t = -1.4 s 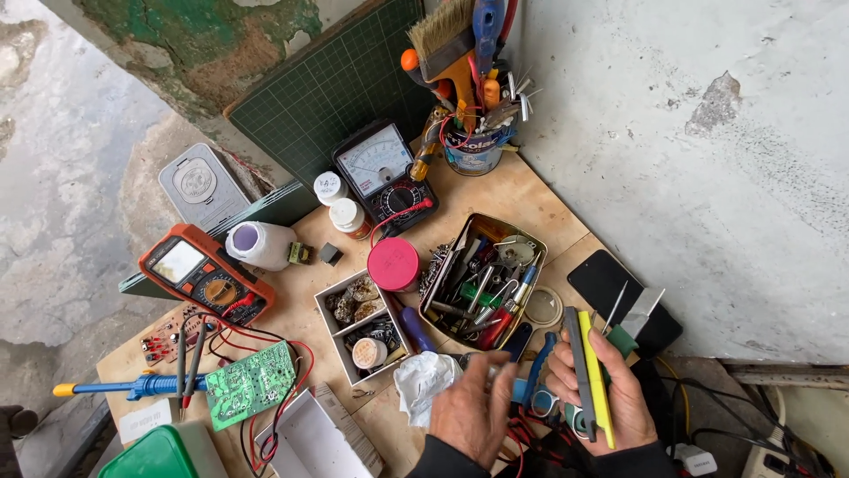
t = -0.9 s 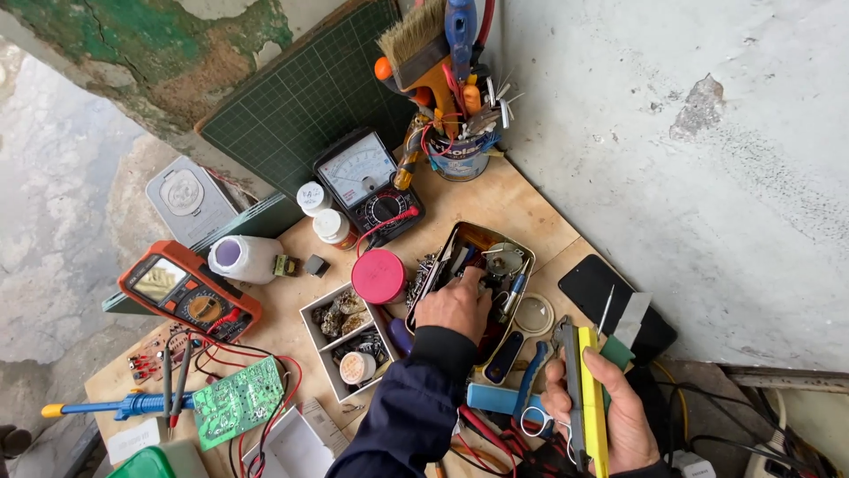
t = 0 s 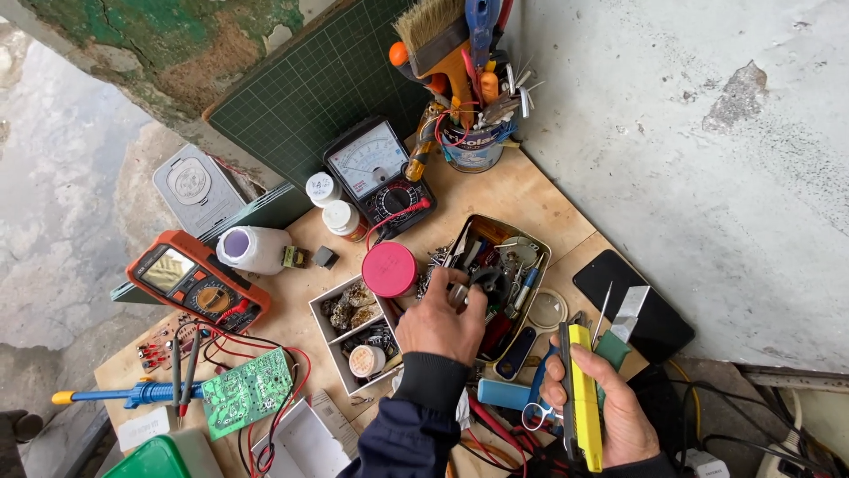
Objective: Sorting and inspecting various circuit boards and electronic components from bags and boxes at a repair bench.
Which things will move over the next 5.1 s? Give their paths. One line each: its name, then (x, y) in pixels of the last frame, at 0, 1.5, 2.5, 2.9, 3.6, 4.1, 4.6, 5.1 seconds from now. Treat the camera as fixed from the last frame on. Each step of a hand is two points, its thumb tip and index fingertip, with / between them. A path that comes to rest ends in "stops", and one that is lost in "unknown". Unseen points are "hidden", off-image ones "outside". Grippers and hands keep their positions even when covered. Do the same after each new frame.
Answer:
yellow utility knife: (584, 394) (561, 352) (425, 340) stops
green utility knife: (612, 349) (598, 349) (499, 324) (491, 409) (504, 451) (441, 440) (429, 451) (429, 451)
steel forceps scissors: (547, 412) hidden (482, 332) (459, 350) (467, 316) stops
black tape roll: (486, 281) (391, 385) (411, 386) (417, 383) (457, 325) (449, 311) (433, 316) (414, 320)
left hand: (472, 291)/(461, 289) (381, 387)/(379, 389) (395, 393)/(392, 392) (399, 391)/(394, 390) (441, 335)/(438, 339) (426, 324)/(423, 334) (429, 321)/(414, 326) (399, 344)/(381, 338)
right hand: (577, 346)/(555, 342) (562, 310)/(548, 303) (492, 286)/(497, 271) (486, 335)/(486, 318) (500, 343)/(498, 340) (482, 364)/(506, 321) (479, 269)/(478, 270) (445, 299)/(459, 303)

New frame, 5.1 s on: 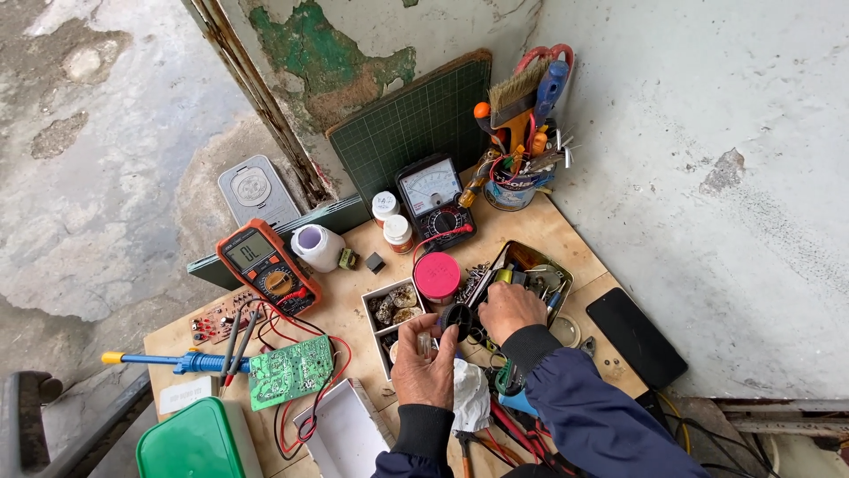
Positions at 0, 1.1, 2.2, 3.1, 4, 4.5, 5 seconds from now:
yellow utility knife: (501, 280) (501, 280) (501, 280) (501, 280) (510, 298) (541, 264) (555, 251)
green utility knife: (508, 374) (508, 374) (508, 374) (508, 374) (547, 322) (585, 272) (590, 254)
steel forceps scissors: (513, 313) (513, 313) (513, 313) (513, 313) (548, 297) (563, 290) (569, 282)
black tape roll: (455, 321) (441, 313) (533, 258) (533, 258) (515, 236) (521, 215) hidden
metal tin of tools: (523, 289) (523, 289) (523, 289) (522, 305) (527, 279) (551, 247) (557, 231)
yellow tray of screws: (472, 283) (472, 283) (472, 283) (472, 283) (482, 290) (513, 274) (528, 262)
left hand: (452, 331)/(437, 325) (439, 325)/(424, 312) (463, 333)/(452, 310) (403, 395)/(393, 377) (448, 437)/(439, 422) (450, 438)/(444, 423) unknown
right hand: (484, 306)/(495, 312) (476, 319)/(474, 335) (582, 331)/(584, 308) (556, 348)/(557, 325) (562, 281)/(568, 298) (587, 235)/(589, 224) (595, 215)/(593, 210)

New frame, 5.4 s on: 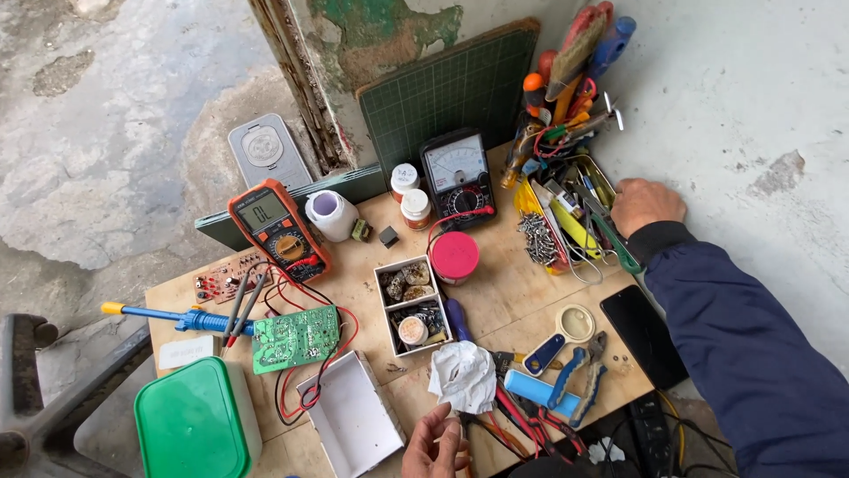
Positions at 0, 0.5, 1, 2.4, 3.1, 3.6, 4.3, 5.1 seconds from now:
green utility knife: (610, 236) (626, 247) stops
blue-handled pliers: (580, 374) (576, 373) (617, 221) hidden hidden (609, 199) (614, 204) (614, 204)
magnifying glass with blue handle: (561, 337) (561, 337) (561, 337) (630, 249) (577, 207) (583, 204) stops
light blue flat case: (541, 393) (541, 393) (541, 393) (541, 393) (541, 393) (541, 393) (544, 338) (567, 333)
thin metal file: hidden hidden hidden hidden hidden hidden (521, 335) (563, 334)
red and black pliers: (544, 424) (544, 424) (544, 424) (544, 424) (544, 424) (544, 424) (544, 424) (529, 387)
left hand: (454, 420)/(450, 406) (488, 440)/(486, 425) (466, 448)/(459, 433) outside outside/(292, 466) outside outside outside
right hand: (624, 196)/(619, 187) (584, 374)/(600, 356) (639, 217)/(620, 190) (626, 268)/(638, 280) (582, 219)/(596, 228) (599, 215)/(605, 203) (537, 340)/(548, 315) (521, 389)/(522, 363)

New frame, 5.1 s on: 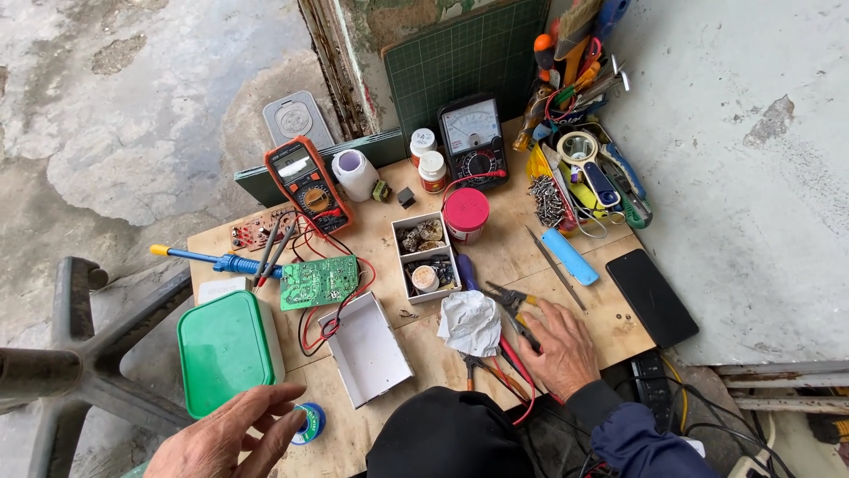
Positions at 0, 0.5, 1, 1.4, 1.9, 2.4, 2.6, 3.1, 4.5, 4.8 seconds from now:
yellow-handled pliers: (520, 304) (544, 255) (540, 261) stops
red and black pliers: (529, 336) (534, 322) (540, 308) (540, 308) (540, 308) (540, 308) (540, 308) (540, 308) (528, 272) (538, 283)
crumpled white tissue: (470, 323) (470, 323) (414, 369) (433, 355) (433, 355) (433, 355) (435, 350) (458, 344) stops
purple-handled screwdriver: (467, 272) (467, 272) (467, 272) (469, 279) (584, 255) (555, 275) (558, 278) (567, 278) stops
red and black test probes: (515, 360) (515, 360) (515, 360) (515, 360) (515, 360) (515, 360) (515, 360) (517, 318) hidden hidden
left hand: (300, 419)/(302, 396) (289, 431)/(294, 404) (281, 440)/(288, 413) (304, 438)/(304, 410) (290, 440)/(296, 413) (407, 467)/(394, 429) (472, 413)/(465, 370) (447, 391)/(433, 361) (426, 300)/(408, 280) (419, 292)/(408, 278)
right hand: (523, 340)/(524, 315) (510, 293)/(519, 271) (430, 373)/(420, 367) (473, 301)/(481, 284) (553, 261)/(556, 243) (551, 293)/(535, 262) (543, 299)/(538, 253) (528, 354)/(513, 330) (534, 320)/(518, 293) (504, 274)/(507, 238)

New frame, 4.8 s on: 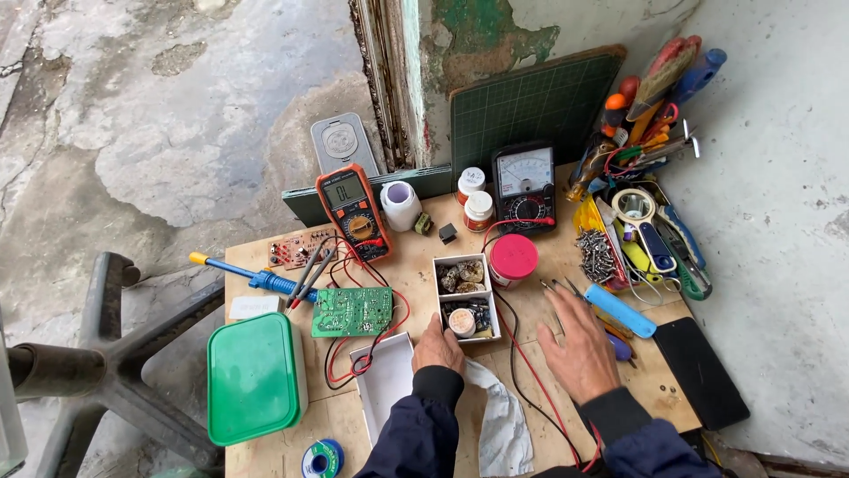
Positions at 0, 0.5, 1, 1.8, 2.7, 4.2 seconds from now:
red and black pliers: (571, 340) (580, 358) stops
crumpled white tissue: (501, 422) (501, 422) (501, 422) (501, 422) (488, 417) (525, 428)
jar with pink lid: (512, 259) (563, 247) (559, 238) (552, 241) (558, 246) (558, 246)
white two-compartment parts box: (466, 297) (471, 302) (487, 291) (509, 291) stops
empty white cardboard box: (386, 385) (386, 385) (386, 385) (386, 385) (397, 388) (458, 330)
left hand: (447, 333)/(436, 316) (451, 340)/(442, 318) (473, 330)/(460, 311) (499, 329)/(480, 309) (379, 435)/(363, 411) (410, 468)/(386, 421)
right hand: (543, 331)/(548, 293) (552, 254)/(587, 225) (546, 253)/(581, 211) (538, 255)/(569, 214) (492, 415)/(475, 381) (524, 364)/(516, 353)

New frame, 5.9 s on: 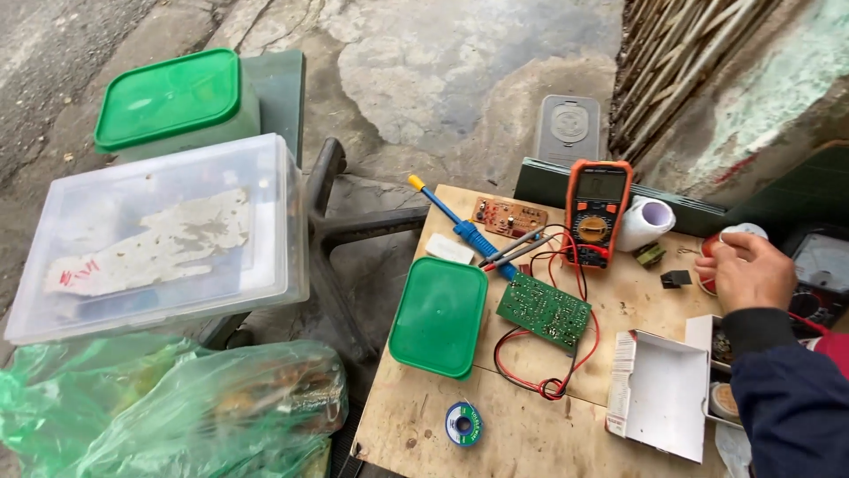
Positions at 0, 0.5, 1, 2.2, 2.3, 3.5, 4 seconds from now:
green plastic bag of circuit boards: (146, 458) (146, 458) outside outside outside outside outside

